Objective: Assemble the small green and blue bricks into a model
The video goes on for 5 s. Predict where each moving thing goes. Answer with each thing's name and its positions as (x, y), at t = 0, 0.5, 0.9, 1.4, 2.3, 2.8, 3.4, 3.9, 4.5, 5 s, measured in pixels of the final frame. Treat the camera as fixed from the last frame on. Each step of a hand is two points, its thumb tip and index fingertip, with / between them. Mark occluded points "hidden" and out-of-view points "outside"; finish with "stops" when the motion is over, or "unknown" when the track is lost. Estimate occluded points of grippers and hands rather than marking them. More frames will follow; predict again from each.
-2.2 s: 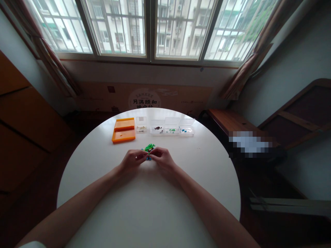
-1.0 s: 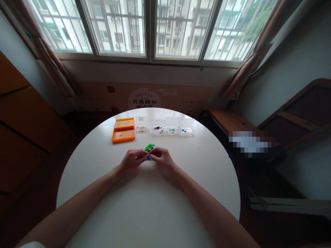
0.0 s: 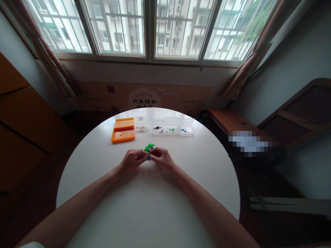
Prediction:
tiny green brick: hidden hidden hidden hidden hidden hidden hidden hidden (150, 153) (171, 138)
right hand: (148, 156)/(149, 155) (149, 156)/(148, 154) (149, 155)/(148, 154) (149, 155)/(148, 154) (149, 156)/(148, 155) (148, 156)/(149, 155) (149, 155)/(149, 155) (149, 156)/(150, 154) (150, 154)/(149, 152) (173, 136)/(175, 137)

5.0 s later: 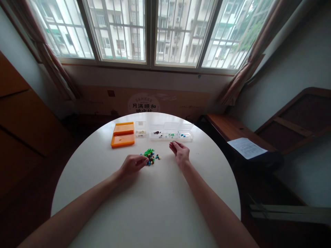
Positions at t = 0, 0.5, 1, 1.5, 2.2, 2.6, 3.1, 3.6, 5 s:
tiny green brick: (171, 143) (175, 135) hidden hidden hidden hidden hidden hidden hidden
right hand: (173, 141)/(174, 142) (174, 132)/(178, 133) (168, 146)/(165, 144) (159, 157)/(153, 153) (162, 159)/(157, 149) (163, 158)/(156, 150) (162, 156)/(158, 150) (150, 162)/(148, 157) (150, 158)/(148, 159)

